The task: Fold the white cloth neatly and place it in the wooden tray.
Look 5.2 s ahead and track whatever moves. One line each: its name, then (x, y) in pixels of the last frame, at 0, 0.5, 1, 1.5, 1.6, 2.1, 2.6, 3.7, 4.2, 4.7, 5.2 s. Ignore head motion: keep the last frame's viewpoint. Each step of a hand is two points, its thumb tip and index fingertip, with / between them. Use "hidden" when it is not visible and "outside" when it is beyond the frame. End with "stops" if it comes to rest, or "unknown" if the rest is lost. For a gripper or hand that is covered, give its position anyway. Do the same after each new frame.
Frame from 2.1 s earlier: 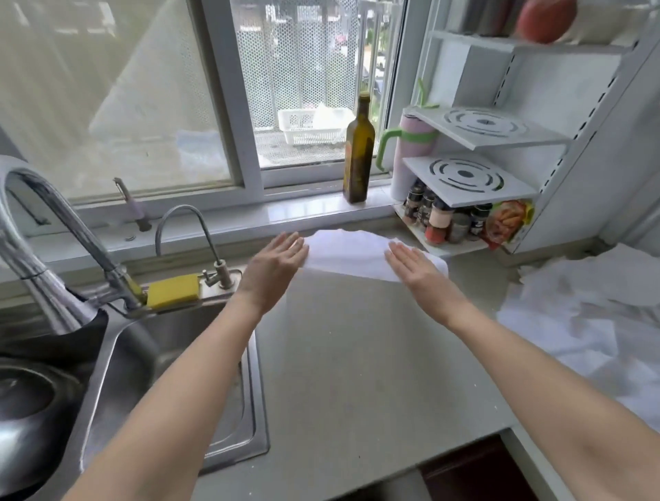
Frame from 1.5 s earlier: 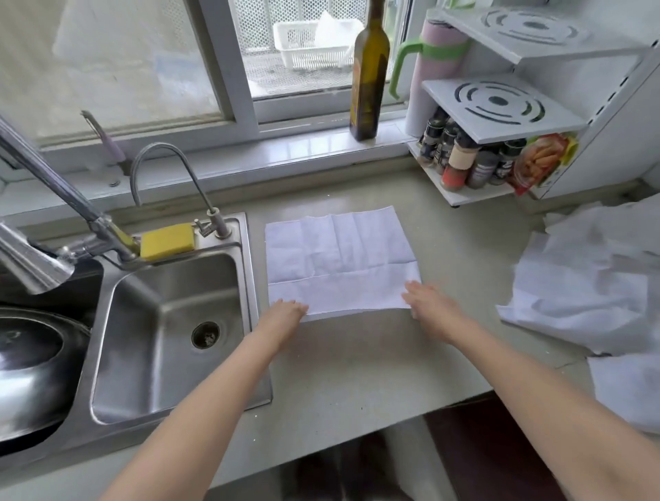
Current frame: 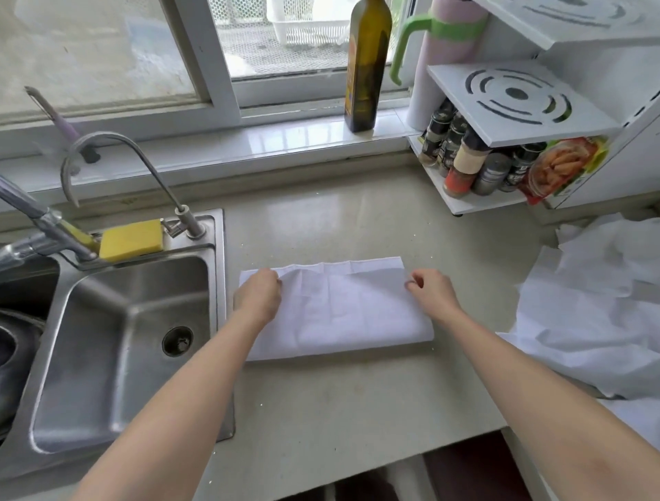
white cloth: (338, 310) (339, 311) (339, 323) (341, 326) (340, 326) (339, 326) (338, 325) (344, 320) (344, 320) (344, 320) (352, 325)
left hand: (271, 278)/(271, 292) (274, 292)/(272, 291) (275, 291)/(272, 299) (285, 292)/(271, 302) (286, 289)/(271, 300) (284, 289)/(269, 297) (279, 288)/(264, 292) (328, 330)/(317, 300) (338, 334)/(324, 291) (367, 346)/(340, 299) (364, 362)/(349, 297)
right hand: (411, 283)/(417, 290) (402, 276)/(401, 275) (399, 277)/(395, 274) (400, 280)/(401, 279) (400, 279)/(401, 277) (400, 280)/(403, 273) (403, 277)/(405, 271) (375, 335)/(375, 303) (373, 336)/(377, 305) (404, 294)/(406, 268) (408, 306)/(413, 300)

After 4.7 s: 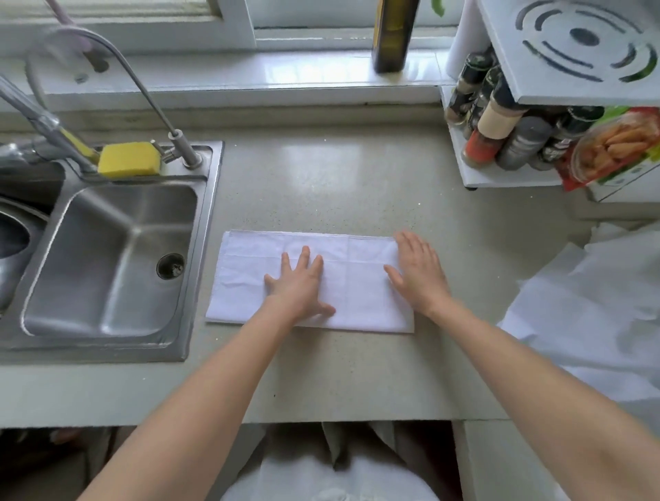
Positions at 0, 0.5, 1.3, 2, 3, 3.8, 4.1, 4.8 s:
white cloth: (315, 281) (321, 285) (304, 263) (295, 255) (296, 280) stops
left hand: (334, 309)/(319, 257) (326, 324)/(328, 256) (271, 245)/(296, 257) (262, 276)/(267, 279) (244, 256)/(245, 263) (235, 249)/(234, 255) (237, 248)/(233, 254) (248, 243)/(244, 252)
right hand: (387, 265)/(399, 237) (389, 278)/(396, 273) (325, 243)/(344, 221) (317, 207)/(316, 217) (336, 247)/(327, 248) (328, 228)/(329, 227) (333, 225)/(334, 227) (272, 260)/(262, 237)

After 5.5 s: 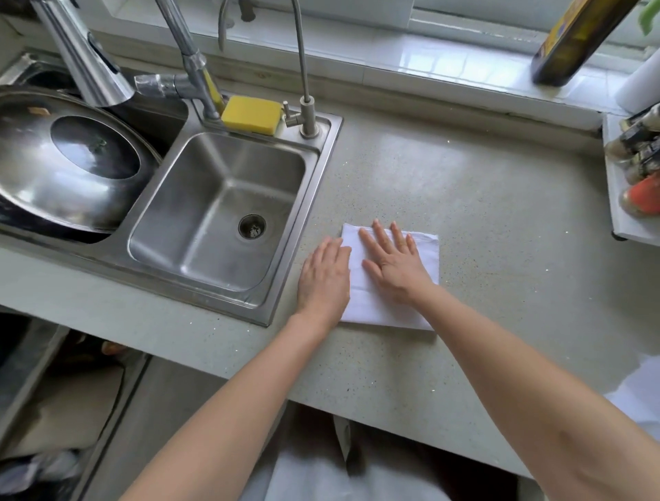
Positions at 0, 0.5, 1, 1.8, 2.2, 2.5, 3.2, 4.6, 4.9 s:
white cloth: (387, 277) (387, 277) (387, 277) (391, 271) (391, 288) (384, 292) (380, 291) (381, 294) (392, 295)
left hand: (343, 264)/(345, 240) (358, 260)/(348, 227) (362, 261)/(358, 226) (362, 305)/(370, 307) (349, 268)/(343, 287) (338, 280)/(332, 301) (336, 276)/(323, 288) (351, 289)/(342, 263) (336, 279)/(336, 267)
right hand: (364, 258)/(364, 227) (425, 264)/(440, 236) (423, 308)/(436, 272) (426, 305)/(413, 308) (438, 277)/(444, 288) (432, 266)/(437, 275) (427, 259)/(435, 264) (424, 273)/(414, 260) (427, 265)/(420, 262)

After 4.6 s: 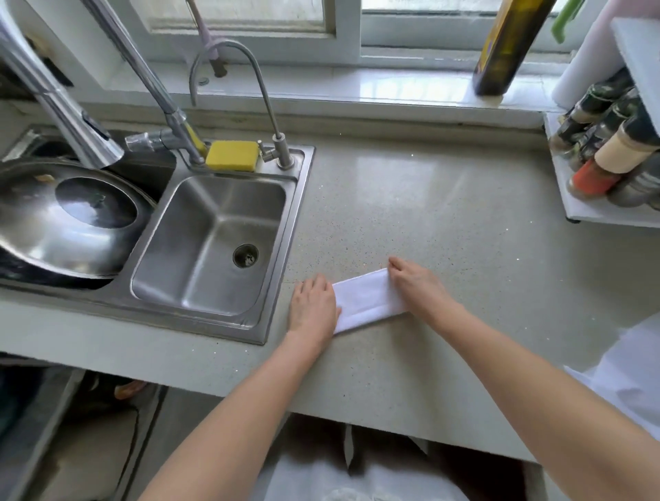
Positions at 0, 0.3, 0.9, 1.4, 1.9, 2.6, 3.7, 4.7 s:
white cloth: (364, 300) (374, 299) (110, 454) outside outside outside outside hidden
left hand: (337, 300)/(326, 277) (321, 292)/(321, 281) (77, 443)/(60, 474) outside outside outside outside outside
right hand: (403, 275)/(392, 264) (405, 267)/(398, 265) (191, 363)/(194, 364) outside outside outside outside outside

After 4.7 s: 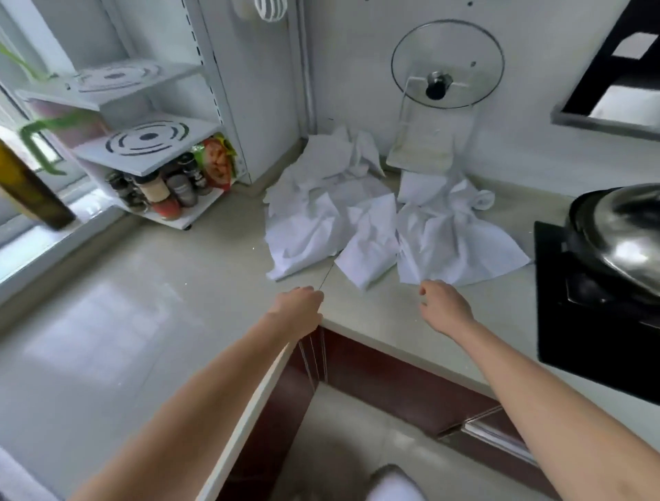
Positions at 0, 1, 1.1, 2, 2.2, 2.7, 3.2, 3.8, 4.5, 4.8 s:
white cloth: (433, 236) (418, 182) (400, 174) (97, 294) (121, 312) (1, 281) (100, 338) (158, 347) (154, 365) (148, 360)
left hand: (316, 308)/(316, 302) (371, 169)/(364, 188) (353, 157)/(344, 164) (84, 277)/(73, 306) (106, 342)/(92, 352) outside (120, 398)/(117, 409) (165, 374)/(133, 408) (111, 379)/(117, 393) (112, 384)/(114, 391)
right hand: (427, 299)/(426, 296) (405, 167)/(395, 163) (387, 161)/(379, 163) (145, 248)/(152, 256) (169, 280)/(181, 277) (108, 212)/(102, 221) (201, 303)/(206, 309) (229, 314)/(222, 314) (169, 315)/(171, 321) (166, 322)/(172, 318)

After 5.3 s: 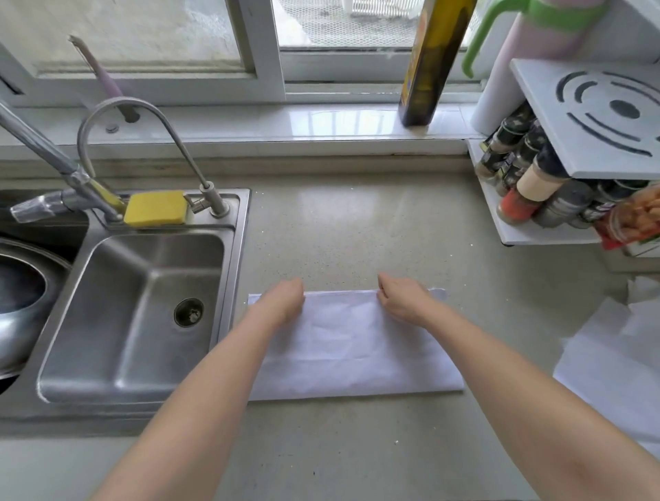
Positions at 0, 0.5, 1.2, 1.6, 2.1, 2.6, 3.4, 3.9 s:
white cloth: (351, 345) (348, 343) (346, 343) (346, 338) (348, 338) (348, 338) (348, 338) (354, 332)
left hand: (292, 293)/(292, 292) (292, 290)/(291, 287) (292, 289)/(291, 286) (293, 287)/(292, 285) (330, 349)/(326, 321) (335, 343)/(328, 305) (341, 366)/(332, 303) (357, 381)/(341, 292)
right hand: (382, 288)/(386, 290) (389, 289)/(383, 291) (391, 288)/(386, 287) (354, 308)/(358, 287) (342, 330)/(348, 300) (396, 329)/(413, 298) (394, 316)/(411, 292) (425, 314)/(436, 315)

